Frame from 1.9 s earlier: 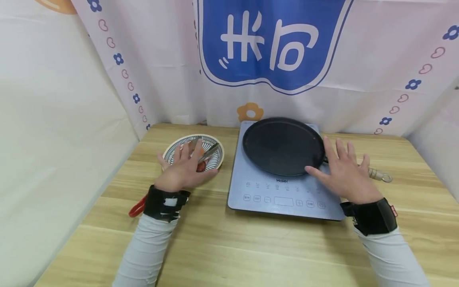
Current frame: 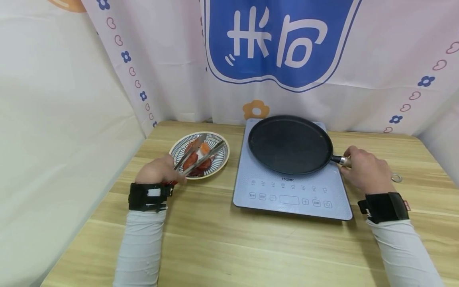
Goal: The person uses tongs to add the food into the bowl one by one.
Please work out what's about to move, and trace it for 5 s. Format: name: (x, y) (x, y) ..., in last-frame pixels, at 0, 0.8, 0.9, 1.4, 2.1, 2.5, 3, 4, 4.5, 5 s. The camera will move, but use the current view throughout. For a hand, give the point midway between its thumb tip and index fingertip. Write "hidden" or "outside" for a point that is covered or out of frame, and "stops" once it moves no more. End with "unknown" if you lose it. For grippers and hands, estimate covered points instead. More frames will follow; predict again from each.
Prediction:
metal tongs with red handles: (182, 166) (178, 168) (178, 168) (174, 167) (171, 165) (169, 162) (163, 159) (159, 161) stops
left hand: (173, 177) (173, 177) (173, 177) (171, 172) (173, 171) (170, 166) (163, 162) (158, 171) stops

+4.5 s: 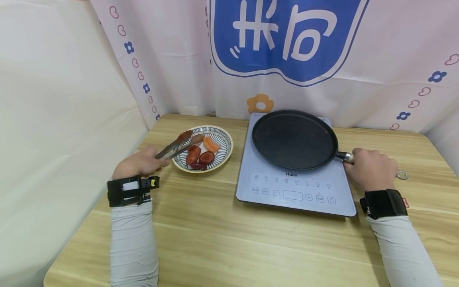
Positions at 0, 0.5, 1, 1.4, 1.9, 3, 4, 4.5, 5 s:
left hand: (160, 163) (159, 165) (160, 165) (159, 164) (159, 165) (160, 162) (159, 159) (160, 156) (163, 152)

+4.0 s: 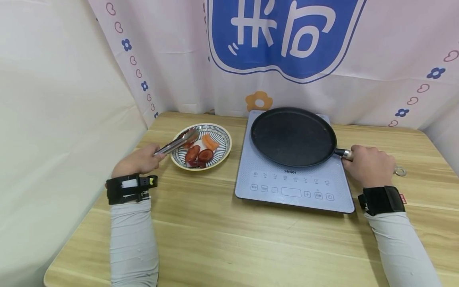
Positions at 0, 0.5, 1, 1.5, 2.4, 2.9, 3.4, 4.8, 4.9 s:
metal tongs with red handles: (160, 152) (160, 151) (162, 148) (166, 147) (173, 146) (179, 146) (183, 146) (206, 143) (209, 142)
reddish-orange chicken wing: (190, 138) (191, 135) (195, 129) (200, 128) (207, 128) (212, 128) (217, 128) (243, 127) (246, 127)
left hand: (158, 157) (159, 154) (162, 150) (165, 150) (172, 149) (176, 149) (182, 148) (203, 147) (205, 147)

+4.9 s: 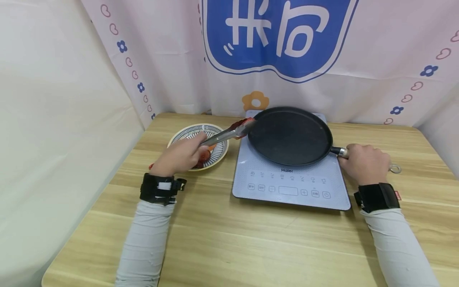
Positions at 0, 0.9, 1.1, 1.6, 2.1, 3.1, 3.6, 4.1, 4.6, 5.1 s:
metal tongs with red handles: (206, 143) (224, 143) (228, 143) (231, 146) (233, 148) (234, 150) (233, 149) (228, 145) (219, 141) (211, 139)
reddish-orange chicken wing: (242, 127) (257, 124) (259, 124) (261, 130) (262, 135) stops
left hand: (202, 148) (219, 146) (221, 147) (224, 148) (221, 153) (230, 154) (231, 153) (225, 148) (216, 146) (208, 144)

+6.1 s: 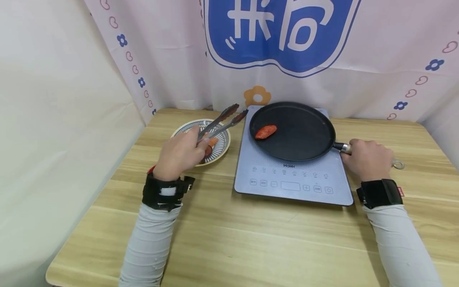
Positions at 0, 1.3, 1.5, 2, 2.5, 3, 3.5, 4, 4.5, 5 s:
metal tongs with red handles: (202, 137) (186, 142) (185, 143) (182, 144) (179, 145) (178, 147) (177, 148) (176, 149) stops
left hand: (199, 140) (184, 146) (183, 146) (181, 146) (178, 149) (177, 151) (176, 153) (175, 156) stops

